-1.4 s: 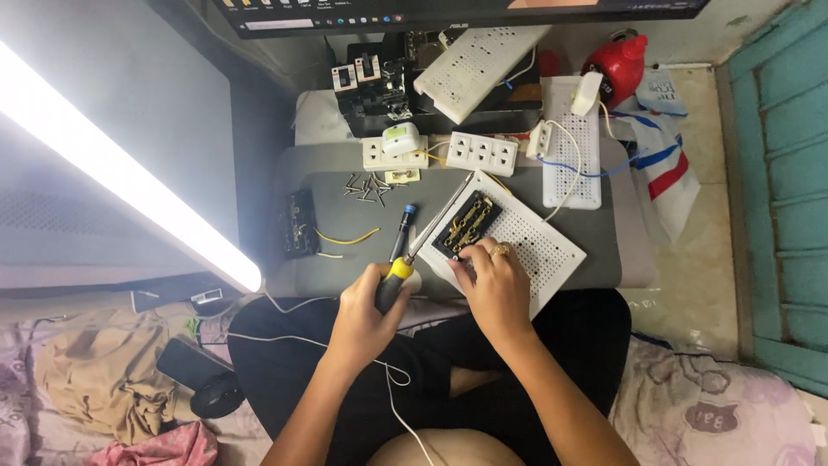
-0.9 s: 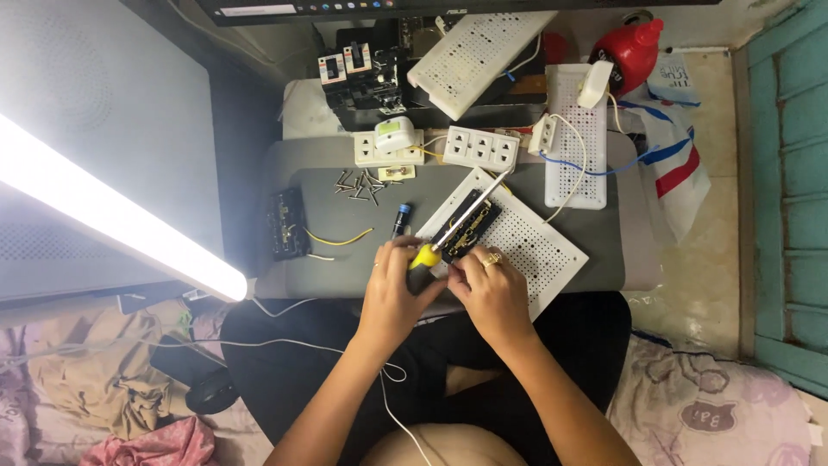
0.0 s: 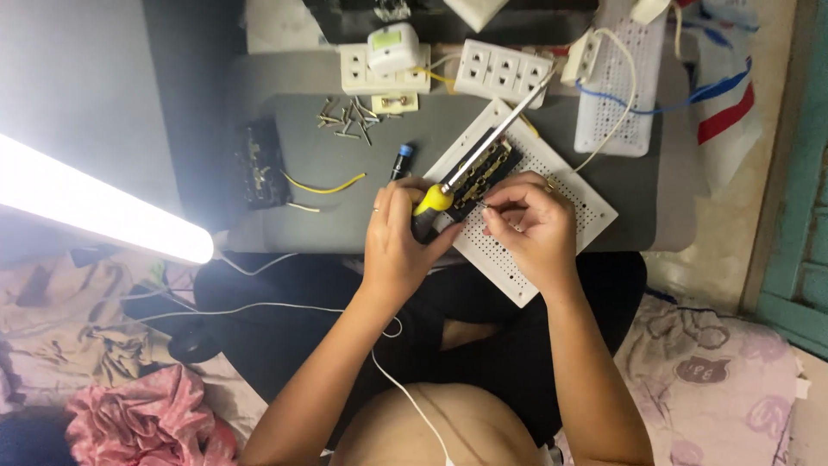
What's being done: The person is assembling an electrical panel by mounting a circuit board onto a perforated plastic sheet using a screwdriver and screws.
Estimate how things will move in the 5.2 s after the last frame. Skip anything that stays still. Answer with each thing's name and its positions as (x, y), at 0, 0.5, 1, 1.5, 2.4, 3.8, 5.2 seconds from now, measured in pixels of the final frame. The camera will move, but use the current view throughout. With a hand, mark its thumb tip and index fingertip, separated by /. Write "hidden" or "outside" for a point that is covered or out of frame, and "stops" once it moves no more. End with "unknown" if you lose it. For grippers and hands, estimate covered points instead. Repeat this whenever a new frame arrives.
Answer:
yellow and black screwdriver: (445, 189) (434, 191) (387, 215) (413, 199) (409, 193) (382, 237) (462, 171)
small metal screw: (483, 205) (473, 206) (472, 204) (461, 210) hidden hidden hidden
left hand: (464, 221)/(426, 204) (456, 218)/(420, 204) (418, 223)/(397, 217) (429, 217)/(411, 205) (426, 221)/(408, 205) (414, 221)/(355, 141) (495, 162)/(463, 92)
right hand: (486, 208)/(491, 203) (476, 207)/(478, 201) (475, 207)/(479, 202) (464, 208)/(464, 206) (459, 211)/(465, 222) (464, 220)/(475, 223) (462, 217)/(478, 225)

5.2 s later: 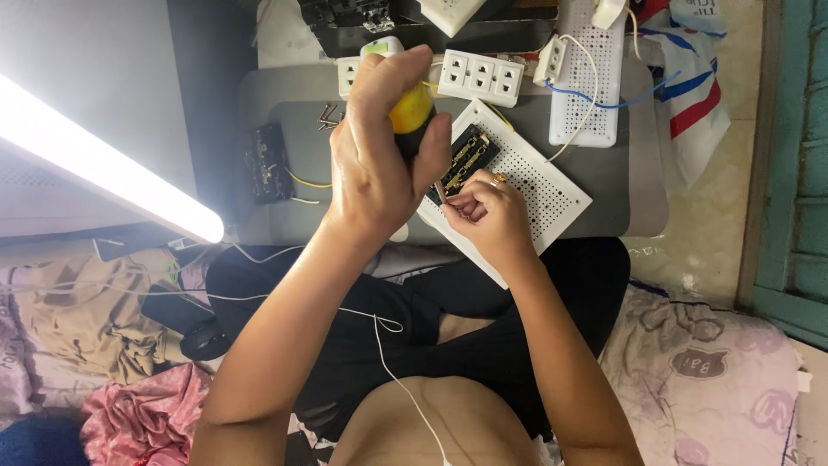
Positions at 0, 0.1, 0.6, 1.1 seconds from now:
yellow and black screwdriver: (414, 127) (416, 130) (457, 137) (457, 154)
left hand: (440, 118)/(409, 61) (445, 120)/(418, 61) (490, 146)/(482, 100) (485, 158)/(482, 102)
right hand: (445, 204)/(459, 211) (445, 204)/(459, 211) (449, 205)/(469, 213) (425, 220)/(438, 156)

